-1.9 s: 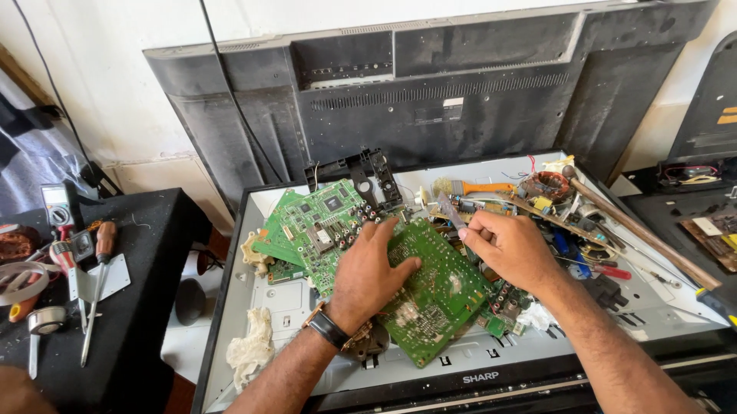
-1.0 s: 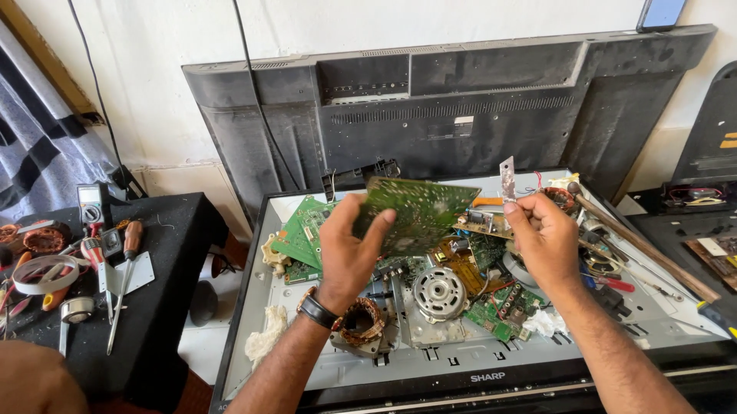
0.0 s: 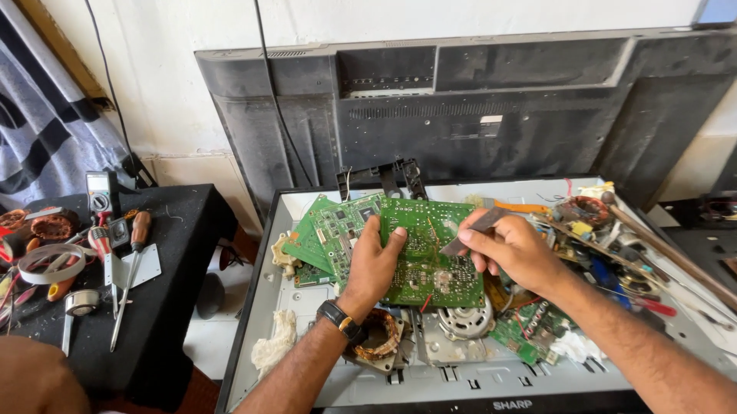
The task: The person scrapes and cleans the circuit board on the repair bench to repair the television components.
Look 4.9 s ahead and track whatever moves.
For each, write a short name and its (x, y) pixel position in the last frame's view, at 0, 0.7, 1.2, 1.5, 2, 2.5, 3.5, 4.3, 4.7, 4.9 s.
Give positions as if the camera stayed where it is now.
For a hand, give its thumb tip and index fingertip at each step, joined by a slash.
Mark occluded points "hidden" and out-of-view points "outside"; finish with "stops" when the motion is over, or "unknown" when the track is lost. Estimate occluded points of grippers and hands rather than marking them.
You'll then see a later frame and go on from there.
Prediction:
flat metal scraper blade: (473, 231) (465, 252) (470, 252) (471, 253) (467, 251) (464, 251) (458, 255) (458, 260) (458, 258) (460, 254)
right hand: (464, 235)/(459, 247) (454, 255)/(448, 258) (460, 253)/(457, 264) (459, 257)/(457, 268) (460, 259)/(455, 266) (457, 256)/(452, 262) (453, 262)/(450, 271) stops

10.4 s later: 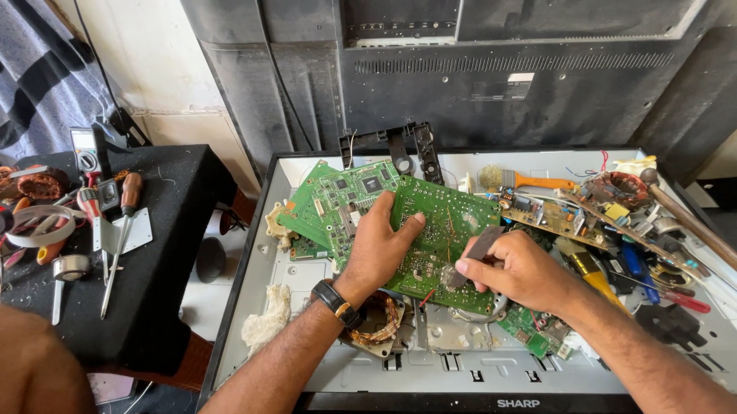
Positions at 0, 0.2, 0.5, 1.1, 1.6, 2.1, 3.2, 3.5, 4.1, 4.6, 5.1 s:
right hand: (463, 263)/(467, 281) (463, 264)/(468, 283) (465, 260)/(469, 279) (467, 264)/(470, 282) (461, 249)/(455, 264) (459, 248)/(460, 270) (456, 252)/(464, 281) (460, 251)/(463, 272) (463, 253)/(471, 277) (462, 249)/(466, 273) (461, 252)/(468, 281)

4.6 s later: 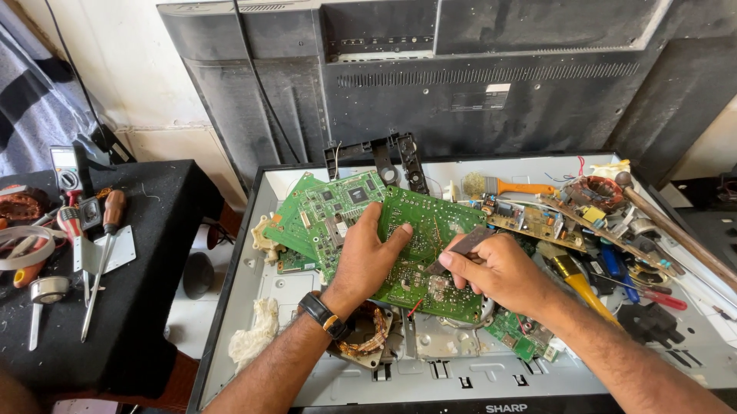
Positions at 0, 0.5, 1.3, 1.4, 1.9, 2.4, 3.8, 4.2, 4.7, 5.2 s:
large green circuit board with red wire: (430, 253) (430, 254) (429, 256) (430, 255) (429, 256) (430, 258) (430, 256) (419, 218) (447, 222) (521, 320)
flat metal scraper blade: (459, 250) (458, 253) (458, 256) (457, 260) (458, 262) (455, 266) (471, 264) (533, 205) (554, 200) (535, 210)
left hand: (404, 229)/(393, 224) (403, 228)/(393, 222) (402, 228)/(392, 222) (401, 229)/(392, 223) (399, 226)/(391, 219) (403, 229)/(393, 223) (403, 226)/(399, 220) (383, 203)/(383, 198) (413, 219)/(403, 227) (461, 256)/(440, 241)
right hand: (444, 255)/(449, 278) (443, 258)/(451, 286) (443, 262)/(445, 287) (443, 266)/(445, 290) (442, 268)/(441, 290) (441, 271)/(441, 294) (457, 277)/(458, 298) (526, 201)/(505, 225) (535, 199)/(514, 218) (513, 215)/(498, 239)

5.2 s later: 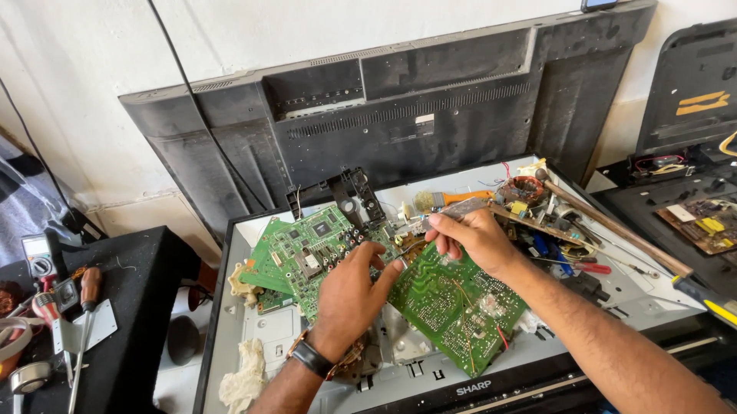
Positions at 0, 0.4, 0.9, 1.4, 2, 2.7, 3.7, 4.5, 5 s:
large green circuit board with red wire: (457, 306) (452, 299) (437, 313) (424, 308) (412, 296) stops
flat metal scraper blade: (449, 214) (456, 211) (459, 210) (442, 226) (422, 250) (432, 240) stops
left hand: (400, 263)/(385, 254) (403, 272)/(401, 273) (371, 255)/(359, 263) (398, 287)/(383, 262) (378, 279)/(363, 254) (387, 283)/(365, 254) stops
right hand: (433, 221)/(428, 243) (445, 210)/(437, 229) (436, 214)/(432, 231) (422, 232)/(420, 240) (412, 260)/(407, 269) (420, 247)/(430, 267) (426, 248)/(444, 269) stops

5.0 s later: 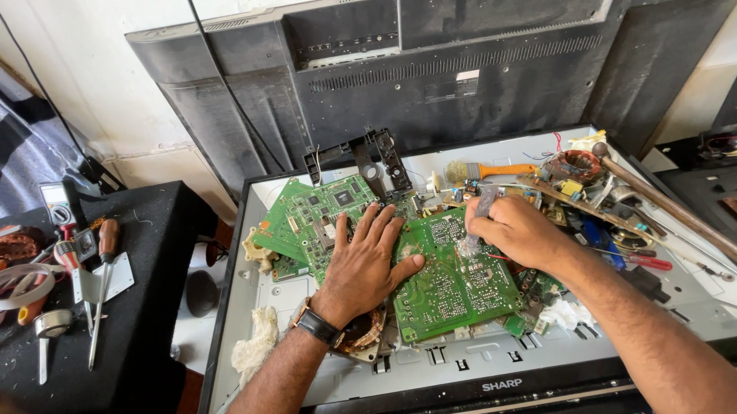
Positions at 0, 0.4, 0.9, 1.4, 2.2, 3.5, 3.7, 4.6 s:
left hand: (425, 260)/(401, 226) (422, 261)/(398, 224) (413, 266)/(394, 222) (420, 263)/(396, 227) (427, 261)/(400, 228) (447, 300)/(417, 220) (446, 300)/(418, 220) (440, 298)/(423, 218)
right hand: (467, 222)/(487, 244) (465, 227)/(487, 244) (470, 232)/(482, 251) (461, 233)/(492, 256) (460, 213)/(471, 240) (457, 228)/(461, 241) (456, 226)/(459, 232) (461, 244)/(496, 255)

